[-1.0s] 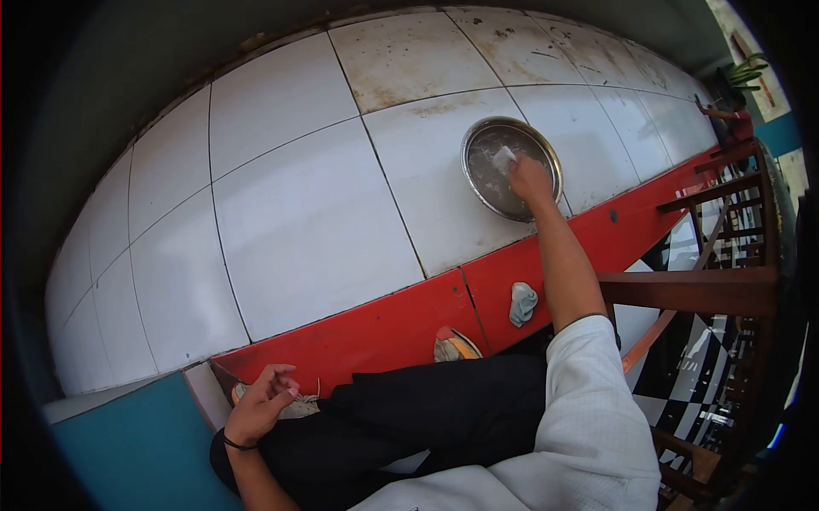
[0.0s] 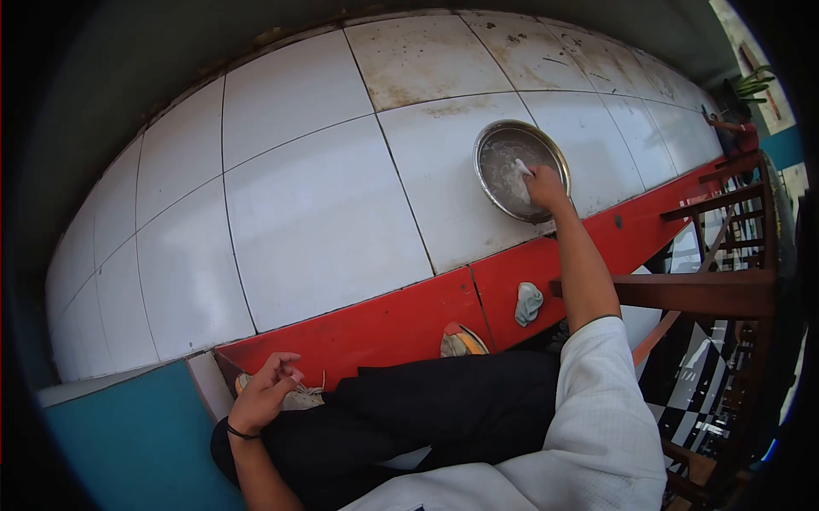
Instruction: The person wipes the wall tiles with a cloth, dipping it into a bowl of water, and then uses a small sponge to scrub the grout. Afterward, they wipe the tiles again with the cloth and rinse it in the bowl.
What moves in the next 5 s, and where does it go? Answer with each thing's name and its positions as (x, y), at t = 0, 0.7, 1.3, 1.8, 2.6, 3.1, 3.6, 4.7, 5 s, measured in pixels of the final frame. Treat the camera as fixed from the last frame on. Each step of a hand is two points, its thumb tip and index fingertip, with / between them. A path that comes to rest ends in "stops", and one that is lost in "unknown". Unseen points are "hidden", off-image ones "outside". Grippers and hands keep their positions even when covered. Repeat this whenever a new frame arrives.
small white cloth: (523, 169) (565, 143) (538, 163) (443, 132) (296, 138) (221, 193) (234, 290) (244, 251) (256, 315)
left hand: (295, 381)/(300, 362) (286, 389)/(298, 366) (289, 394)/(298, 369) (292, 416)/(290, 386) (226, 415)/(220, 383) (221, 409)/(218, 379) (253, 430)/(237, 385) (254, 417)/(236, 374) (249, 417)/(232, 369)
right hand: (528, 173)/(526, 170) (583, 125)/(557, 139) (537, 144)/(528, 155) (444, 126)/(442, 124) (294, 147)/(304, 127) (227, 200)/(220, 183) (247, 294)/(228, 283) (250, 262)/(244, 253) (273, 312)/(248, 311)

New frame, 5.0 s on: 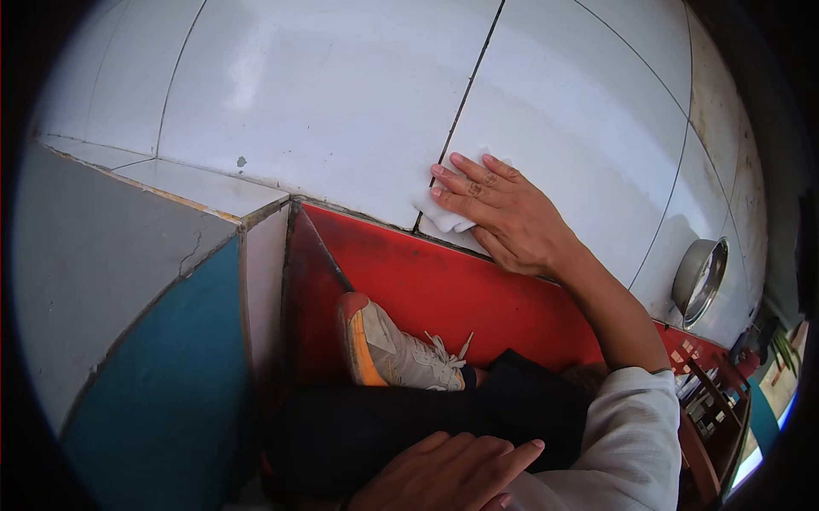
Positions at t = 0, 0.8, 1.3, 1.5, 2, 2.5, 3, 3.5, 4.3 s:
small white cloth: (447, 208) (714, 305) (699, 277) (697, 281) (712, 300) (720, 310) (703, 285) (708, 278) (730, 307)
left hand: (506, 499)/(547, 443) (509, 441)/(533, 391) (520, 413)/(523, 365) (522, 412)/(520, 366) (521, 413)/(523, 370) (523, 416)/(526, 371) (526, 425)/(525, 377) (526, 433)/(528, 384) (516, 419)/(526, 368)
right hand: (482, 227)/(437, 192) (722, 311)/(718, 287) (693, 287)/(693, 281) (692, 289)/(694, 281) (722, 307)/(719, 284) (742, 308)/(732, 301) (716, 274)/(701, 284) (711, 275)/(714, 269) (751, 306)/(733, 314)

